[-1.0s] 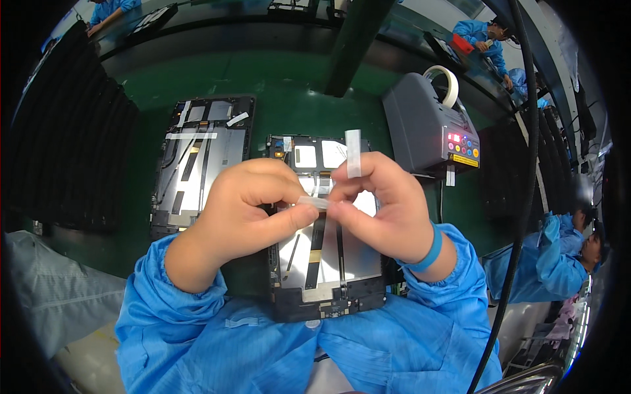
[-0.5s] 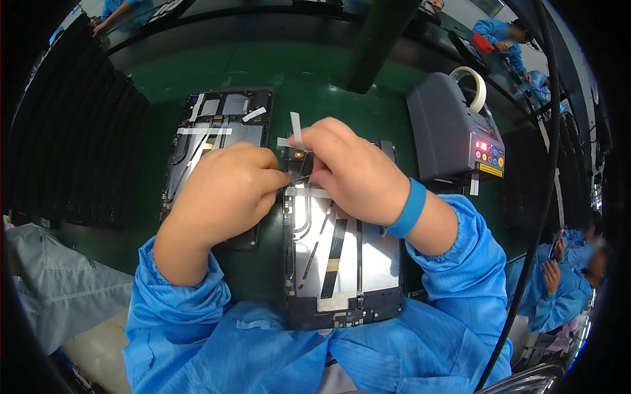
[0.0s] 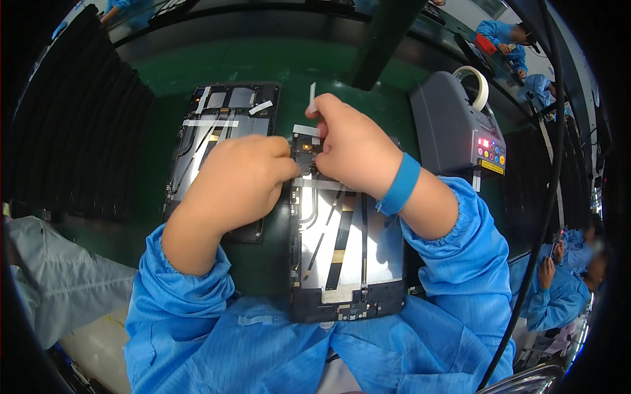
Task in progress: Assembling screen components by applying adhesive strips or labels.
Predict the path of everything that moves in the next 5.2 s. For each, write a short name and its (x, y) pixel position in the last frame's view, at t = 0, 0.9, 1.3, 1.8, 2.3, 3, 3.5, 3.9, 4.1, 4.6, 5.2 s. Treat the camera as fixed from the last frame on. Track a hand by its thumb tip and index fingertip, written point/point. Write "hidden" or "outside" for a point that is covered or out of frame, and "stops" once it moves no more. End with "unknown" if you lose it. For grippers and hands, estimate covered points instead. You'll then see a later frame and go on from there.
white tape strip: (307, 130) (310, 165) (310, 165) (319, 148) (318, 152) (320, 144) stops
white tape strip: (313, 98) (327, 92) (318, 98) (327, 93) (324, 97) (349, 189) (385, 256) (419, 139) (402, 117) (398, 118) (383, 166)
left hand: (272, 178)/(292, 169) (265, 174)/(299, 166) (269, 173)/(303, 166) (268, 173)/(304, 164) (272, 173)/(305, 165) (311, 203)/(321, 170) (377, 281)/(386, 265) (380, 192)/(390, 163) (374, 193)/(381, 165) (375, 164)/(376, 158) (374, 161)/(371, 146)
right hand: (324, 153)/(313, 116) (319, 151)/(315, 111) (314, 154)/(311, 119) (324, 143)/(325, 112) (338, 149)/(325, 119) (354, 217)/(350, 200) (398, 270)/(401, 264) (415, 166)/(414, 150) (393, 154)/(399, 130) (389, 153)/(395, 129) (391, 165)/(393, 163)

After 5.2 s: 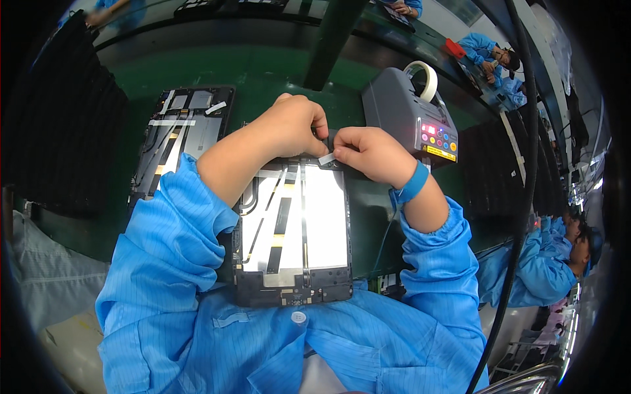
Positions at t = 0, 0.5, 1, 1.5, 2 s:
tablet screen assembly: (293, 215) (293, 215) (293, 215) (293, 215) (193, 148)
white tape strip: (260, 136) (260, 136) (260, 136) (260, 136) (169, 67)
white tape strip: (327, 158) (326, 157) (327, 158) (331, 150) (246, 73)
left hand: (318, 153)/(316, 140) (315, 155)/(322, 148) (307, 155)/(315, 157) (260, 257)/(242, 178) (189, 257)/(141, 161)
right hand: (334, 156)/(338, 155) (333, 151)/(340, 155) (331, 153)/(342, 156) (346, 202)/(355, 179) (230, 205)/(245, 126)

